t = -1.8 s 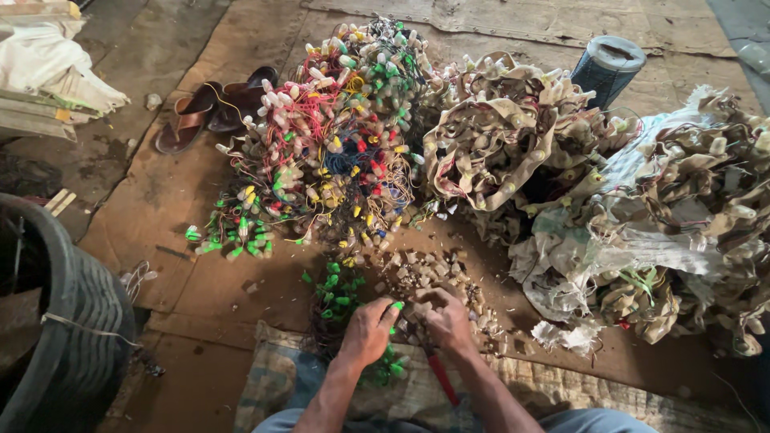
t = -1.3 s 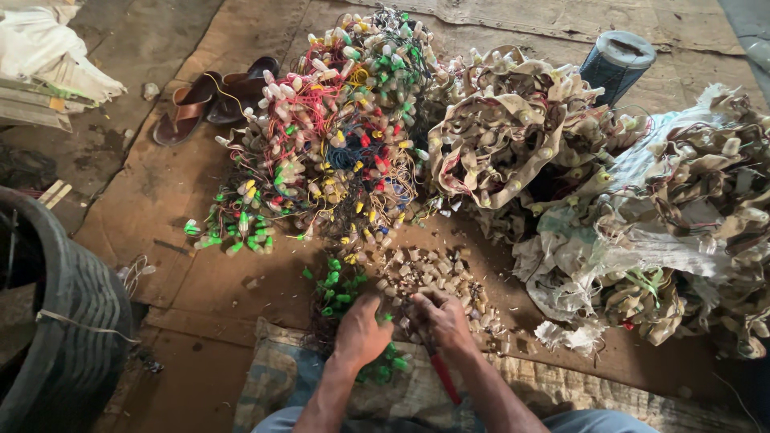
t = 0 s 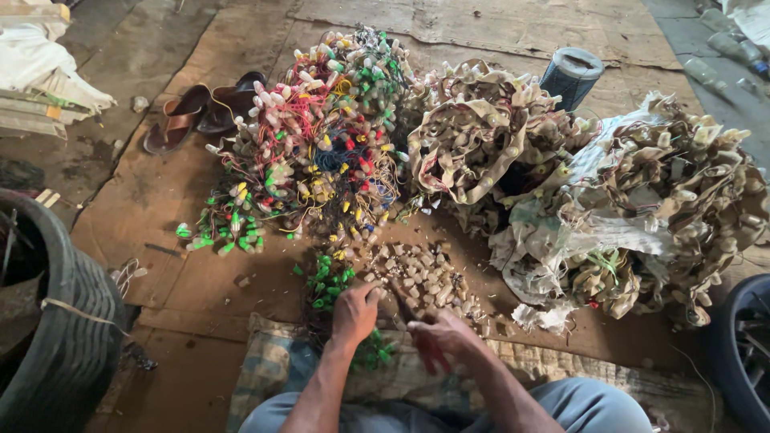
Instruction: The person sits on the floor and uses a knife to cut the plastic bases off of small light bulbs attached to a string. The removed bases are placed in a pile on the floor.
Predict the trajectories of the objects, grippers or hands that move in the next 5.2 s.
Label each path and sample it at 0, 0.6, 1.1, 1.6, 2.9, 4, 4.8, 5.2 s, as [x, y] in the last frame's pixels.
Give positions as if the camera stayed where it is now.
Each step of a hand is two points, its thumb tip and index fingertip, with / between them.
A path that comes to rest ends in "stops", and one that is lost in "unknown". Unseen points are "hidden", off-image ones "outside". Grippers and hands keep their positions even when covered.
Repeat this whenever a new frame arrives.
red-handled metal snips: [420, 336] [402, 317] [397, 320] [397, 319] [448, 343] stops
left hand: [378, 290]/[378, 286] [366, 282]/[364, 279] [364, 284]/[362, 287] [368, 285]/[367, 279] [349, 279]/[354, 278] [385, 315]/[389, 296] [382, 314]/[384, 294] [385, 310]/[380, 304]
right hand: [414, 327]/[421, 335] [409, 343]/[404, 327] [406, 343]/[404, 335] [397, 337]/[396, 328] [373, 328]/[373, 320] [396, 299]/[393, 312] [392, 302]/[388, 301] [396, 303]/[392, 298]

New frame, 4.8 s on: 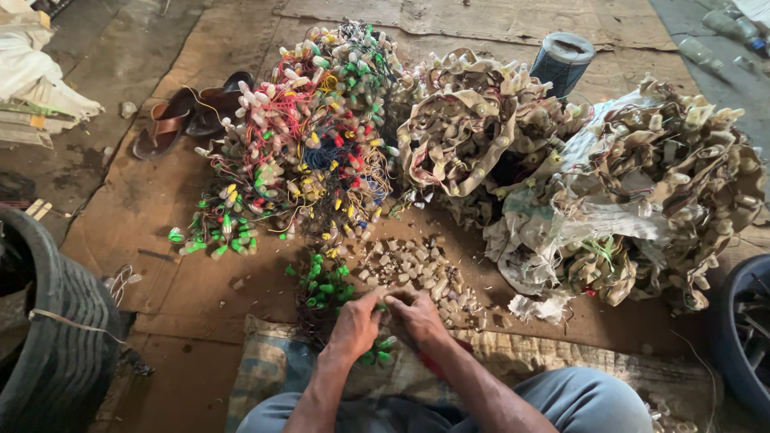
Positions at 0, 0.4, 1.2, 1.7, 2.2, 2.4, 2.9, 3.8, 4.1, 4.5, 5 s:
left hand: [379, 310]/[380, 290] [382, 307]/[377, 301] [374, 309]/[376, 288] [379, 303]/[376, 310] [370, 293]/[375, 296] [374, 292]/[374, 286] [372, 292]/[371, 292] [375, 296]/[378, 289] [377, 295]/[377, 288] [379, 298]/[376, 295] [379, 301]/[376, 301]

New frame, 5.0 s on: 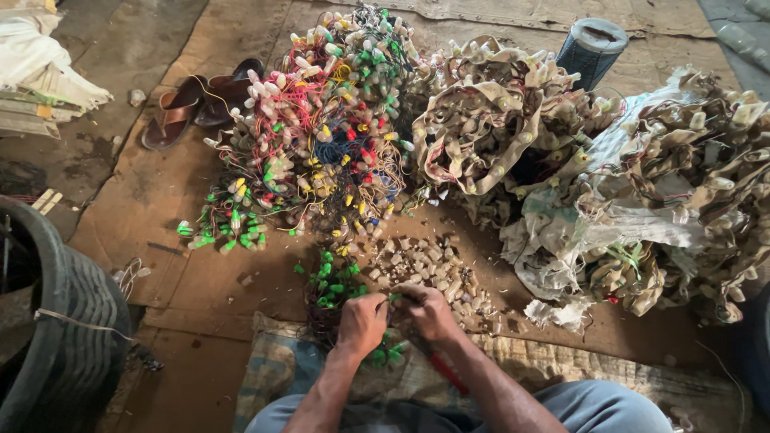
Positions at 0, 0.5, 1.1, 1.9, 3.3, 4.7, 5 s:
string of green bulbs on dark wire: [343, 306] [344, 306] [344, 306] [345, 308] [335, 312] [336, 323] [338, 317]
left hand: [387, 302]/[384, 302] [384, 301]/[383, 298] [386, 299]/[383, 296] [384, 294]/[384, 286] [351, 281]/[355, 294] [353, 306]/[353, 299] [349, 303]/[346, 296]
right hand: [399, 300]/[389, 291] [396, 298]/[390, 293] [396, 299]/[391, 293] [390, 307]/[389, 298] [416, 316]/[407, 308] [424, 323]/[425, 309] [421, 288]/[420, 275]

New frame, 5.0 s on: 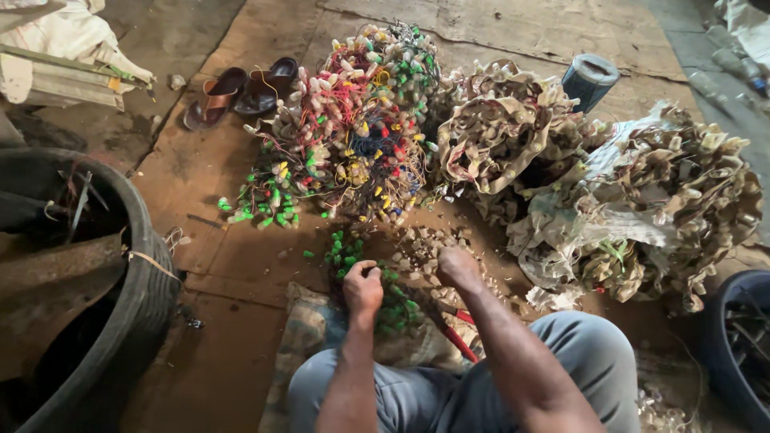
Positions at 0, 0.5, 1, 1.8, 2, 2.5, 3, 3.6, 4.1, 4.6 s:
left hand: [376, 269]/[372, 264] [405, 279]/[408, 260] [413, 276]/[407, 280] [410, 275]/[404, 283] [404, 272]/[400, 285] [402, 271]/[398, 267] [391, 269]/[382, 260] [413, 279]/[410, 276] [404, 278]/[402, 269] [401, 277]/[398, 266]
right hand: [435, 263]/[434, 253] [412, 278]/[407, 276] [419, 265]/[414, 270] [423, 277]/[421, 272] [431, 276]/[428, 266] [407, 285]/[403, 296] [407, 284]/[403, 301] [423, 266]/[415, 287] [414, 275]/[409, 273] [420, 270]/[417, 269]

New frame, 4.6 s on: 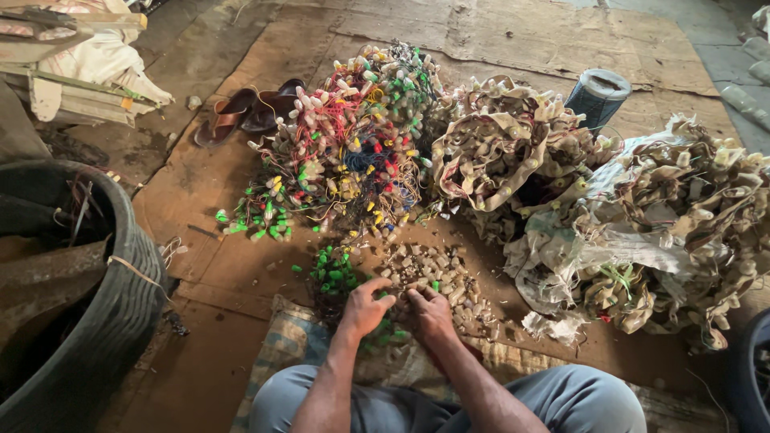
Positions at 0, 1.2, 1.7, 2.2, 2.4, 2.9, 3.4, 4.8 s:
red-handled metal snips: [451, 344] [451, 344] [451, 344] [451, 344] [432, 352] [402, 306] [393, 308] [428, 286]
left hand: [390, 297]/[388, 286] [380, 280]/[373, 281] [383, 274]/[376, 280] [373, 279]/[372, 277] [369, 275]/[368, 274] [366, 268]/[367, 274] [359, 269]/[360, 269] [396, 284]/[385, 281]
right hand: [411, 290]/[408, 290] [391, 314]/[390, 325] [415, 296]/[407, 297] [453, 334]/[457, 329] [452, 334]/[459, 332] [413, 331]/[409, 332] [401, 335]/[397, 331] [424, 303]/[422, 308]

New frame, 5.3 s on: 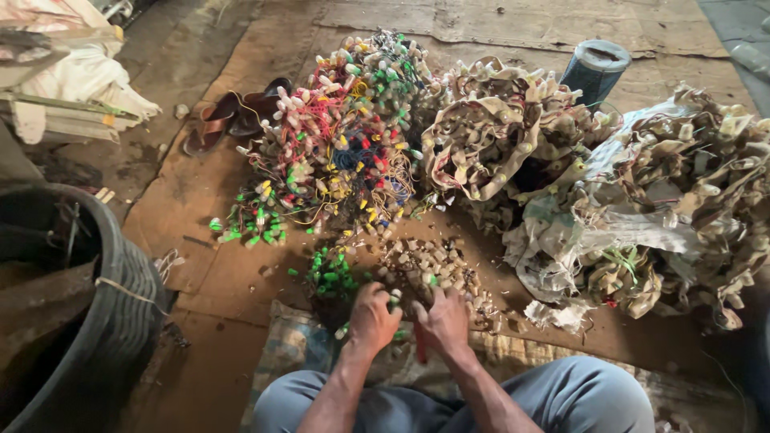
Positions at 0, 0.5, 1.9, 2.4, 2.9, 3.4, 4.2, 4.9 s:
red-handled metal snips: [420, 322] [420, 322] [420, 322] [420, 322] [420, 322] [420, 322] [401, 300] [396, 314]
left hand: [397, 309]/[387, 301] [389, 312]/[385, 313] [390, 299]/[389, 297] [385, 306]/[388, 284] [387, 306]/[386, 297] [390, 290]/[387, 296] [367, 276]/[363, 273] [371, 285]/[369, 288]
right hand: [413, 306]/[422, 296] [406, 304]/[400, 300] [410, 295]/[405, 292] [400, 289]/[398, 288] [401, 291]/[398, 292] [412, 294]/[419, 293] [407, 324]/[401, 321] [406, 335]/[405, 330]

